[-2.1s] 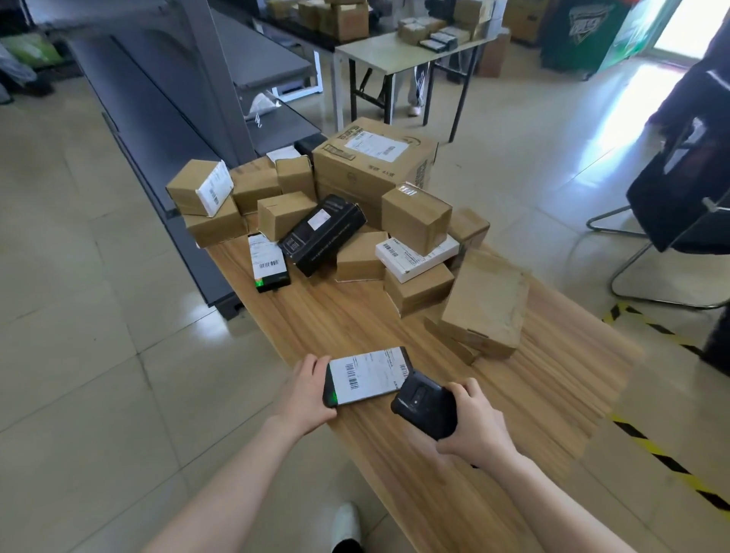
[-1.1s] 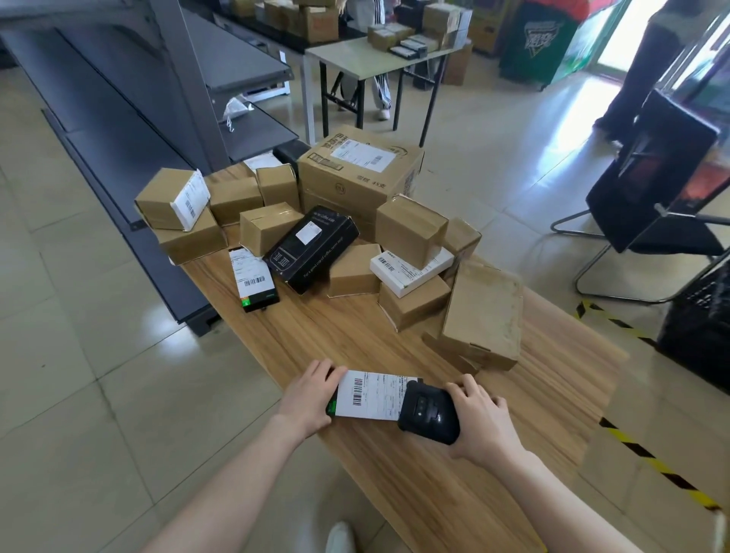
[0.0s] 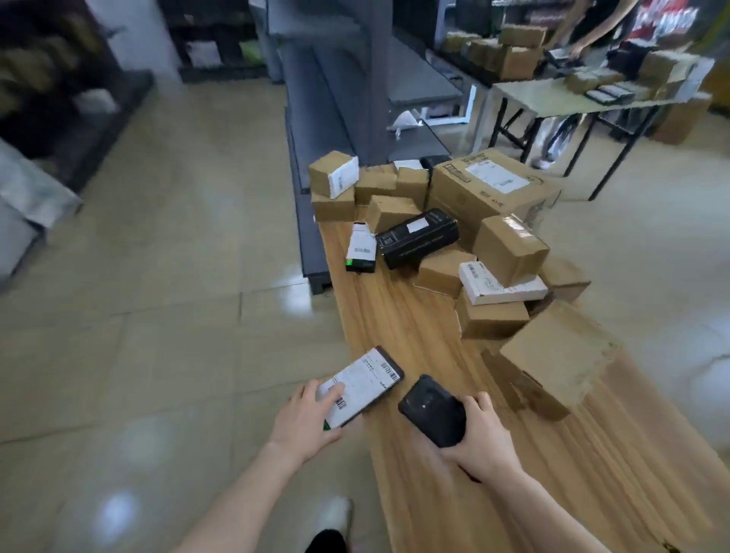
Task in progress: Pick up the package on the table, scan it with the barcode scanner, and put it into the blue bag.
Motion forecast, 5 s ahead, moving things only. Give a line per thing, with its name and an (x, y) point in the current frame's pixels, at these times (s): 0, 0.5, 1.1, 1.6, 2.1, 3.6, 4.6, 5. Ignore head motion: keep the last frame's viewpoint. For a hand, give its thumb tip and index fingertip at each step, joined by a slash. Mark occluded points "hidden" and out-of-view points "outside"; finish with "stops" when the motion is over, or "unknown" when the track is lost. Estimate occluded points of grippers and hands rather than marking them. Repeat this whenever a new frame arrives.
black handheld barcode scanner: (433, 412) outside outside outside outside outside outside (325, 414)
slim black package with white label and green corner: (359, 387) outside outside outside outside outside hidden hidden
left hand: (343, 427)/(339, 384) outside unknown
right hand: (433, 451)/(447, 405) outside/(223, 546) outside outside outside outside outside (320, 462)/(347, 394)

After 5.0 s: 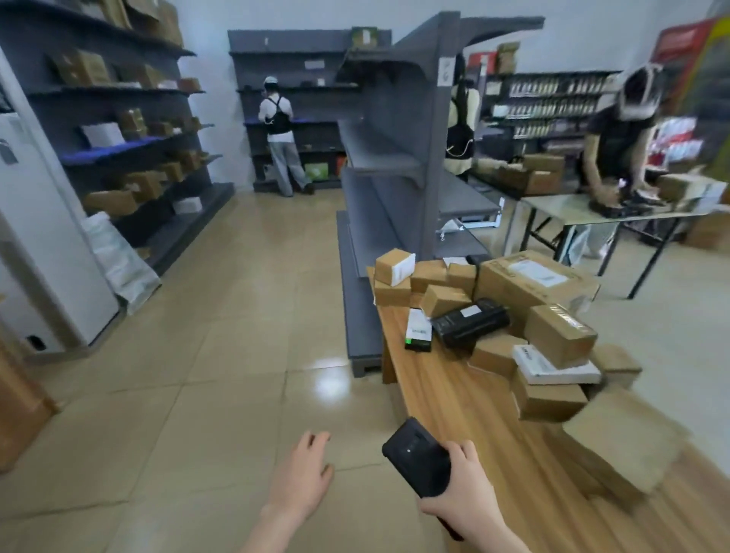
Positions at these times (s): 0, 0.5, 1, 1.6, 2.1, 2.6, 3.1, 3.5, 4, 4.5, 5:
black handheld barcode scanner: (417, 458) (410, 351) (418, 289) (420, 271) (418, 264) (419, 254) (420, 248) (424, 252) (453, 271) (511, 465) outside
small cardboard box with white label: (395, 267) (395, 267) (395, 267) (397, 256) (398, 249) (397, 246) (400, 243) (399, 238) (434, 237) (524, 364) outside
left hand: (330, 458)/(330, 431) (350, 342)/(351, 326) (379, 282)/(376, 267) (399, 267)/(398, 254) (390, 246)/(393, 242) (386, 256)/(394, 238) (386, 252)/(400, 233) (388, 252)/(398, 232) (424, 256)/(435, 236) (498, 383)/(541, 362) outside
right hand: (417, 500)/(433, 444) (397, 364)/(428, 343) (411, 300)/(433, 283) (413, 280)/(431, 268) (407, 273)/(428, 263) (413, 263)/(432, 247) (419, 259)/(432, 237) (415, 262)/(438, 246) (434, 282)/(473, 274) (468, 466)/(531, 498) outside

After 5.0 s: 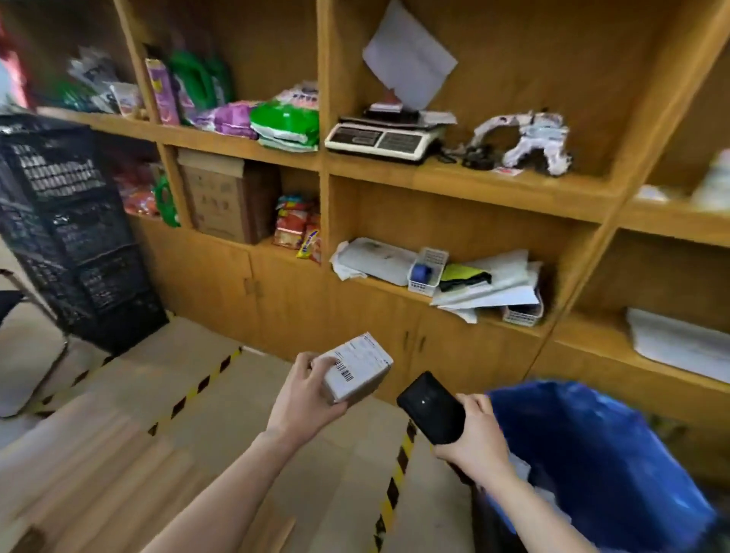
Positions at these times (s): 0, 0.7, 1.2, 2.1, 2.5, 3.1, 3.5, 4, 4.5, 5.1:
black handheld barcode scanner: (432, 408) (625, 434) (640, 449) (574, 502) (586, 480) (632, 455) (620, 505) (311, 448) (129, 489) outside
small cardboard box with white label: (356, 368) (556, 367) (589, 396) (592, 433) (592, 433) (592, 433) hidden hidden hidden hidden
left hand: (352, 399)/(339, 358) (545, 384)/(546, 353) (576, 413)/(578, 386) (552, 489)/(557, 457) (562, 458)/(569, 448) (615, 436)/(632, 442) (640, 496)/(681, 522) (385, 492)/(388, 530) outside outside
right hand: (433, 447)/(451, 396) (612, 451)/(647, 437) (626, 454)/(659, 459) (561, 504)/(581, 512) (571, 480)/(597, 494) (602, 441)/(638, 478) (571, 470)/(618, 532) (323, 418)/(283, 452) (176, 469)/(92, 493) outside

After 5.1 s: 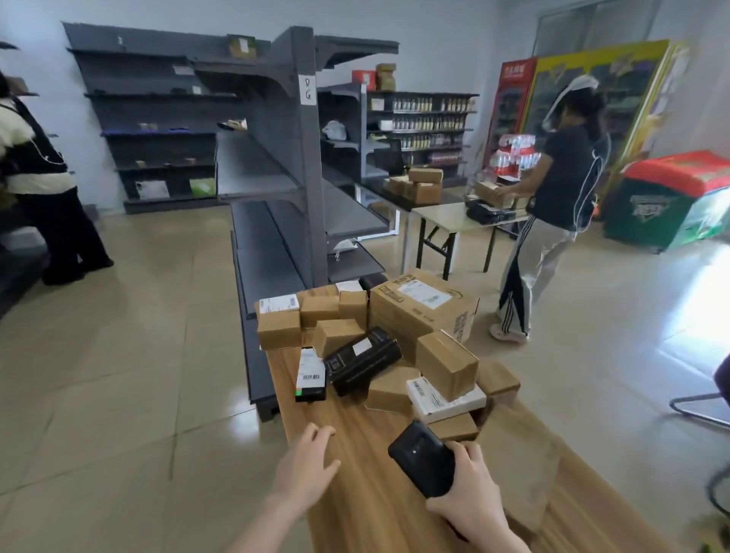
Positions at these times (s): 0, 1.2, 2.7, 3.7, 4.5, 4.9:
black handheld barcode scanner: (423, 459) (408, 411) (427, 552) outside outside outside
black coffee scale box: (362, 359) (368, 353) (376, 509) (385, 529) outside outside
left hand: (342, 453)/(338, 426) (347, 385)/(369, 360) (350, 515)/(363, 486) (340, 542)/(403, 483) (336, 530)/(376, 519) outside/(399, 523)
right hand: (418, 495)/(440, 438) (394, 428)/(429, 407) outside/(449, 549) outside outside outside

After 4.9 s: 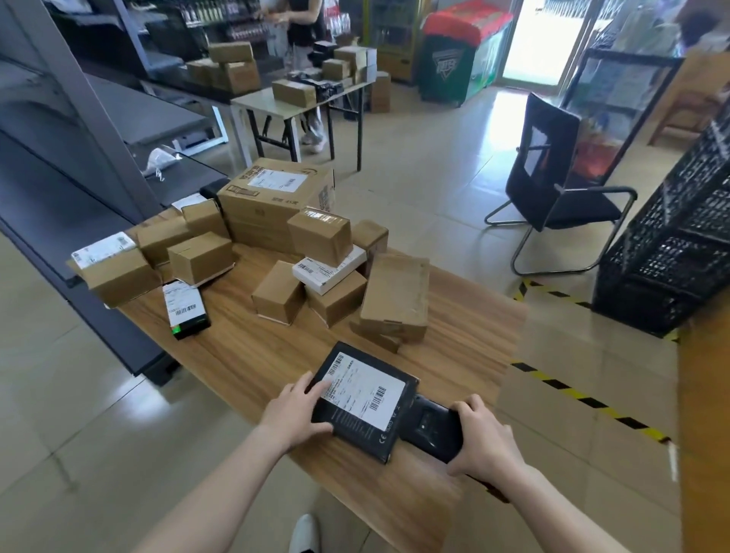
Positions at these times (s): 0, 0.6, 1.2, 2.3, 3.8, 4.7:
black handheld barcode scanner: (433, 429) (435, 425) (457, 440) (403, 403) hidden hidden
black coffee scale box: (363, 398) (367, 394) (391, 391) (370, 387) hidden hidden
left hand: (334, 423)/(326, 372) (361, 419)/(342, 361) (381, 412)/(374, 352) (347, 416)/(355, 357) unknown
right hand: (445, 468)/(447, 411) (443, 461)/(445, 410) (471, 482)/(476, 435) (391, 429)/(425, 398) unknown

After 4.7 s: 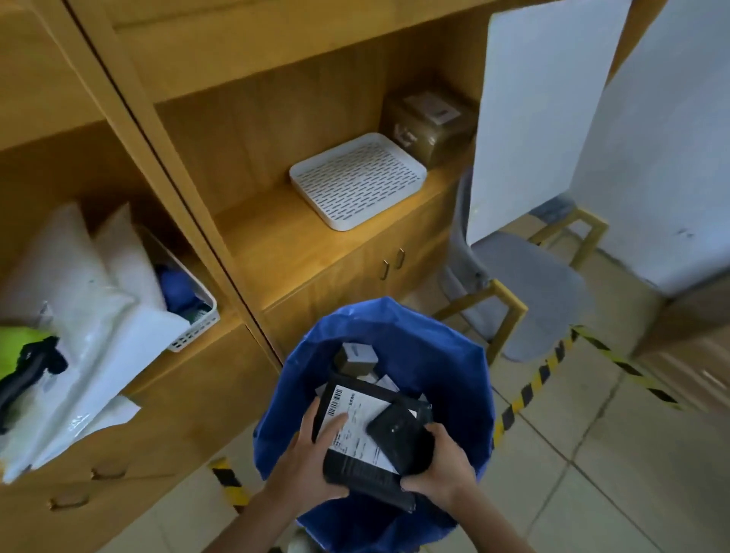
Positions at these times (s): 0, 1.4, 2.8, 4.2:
black handheld barcode scanner: (400, 437) (425, 408) hidden hidden
black coffee scale box: (367, 438) (395, 383) hidden hidden
left hand: (354, 486)/(346, 407) (377, 418)/(381, 389) unknown
right hand: (399, 479)/(419, 425) (419, 439)/(444, 406) unknown

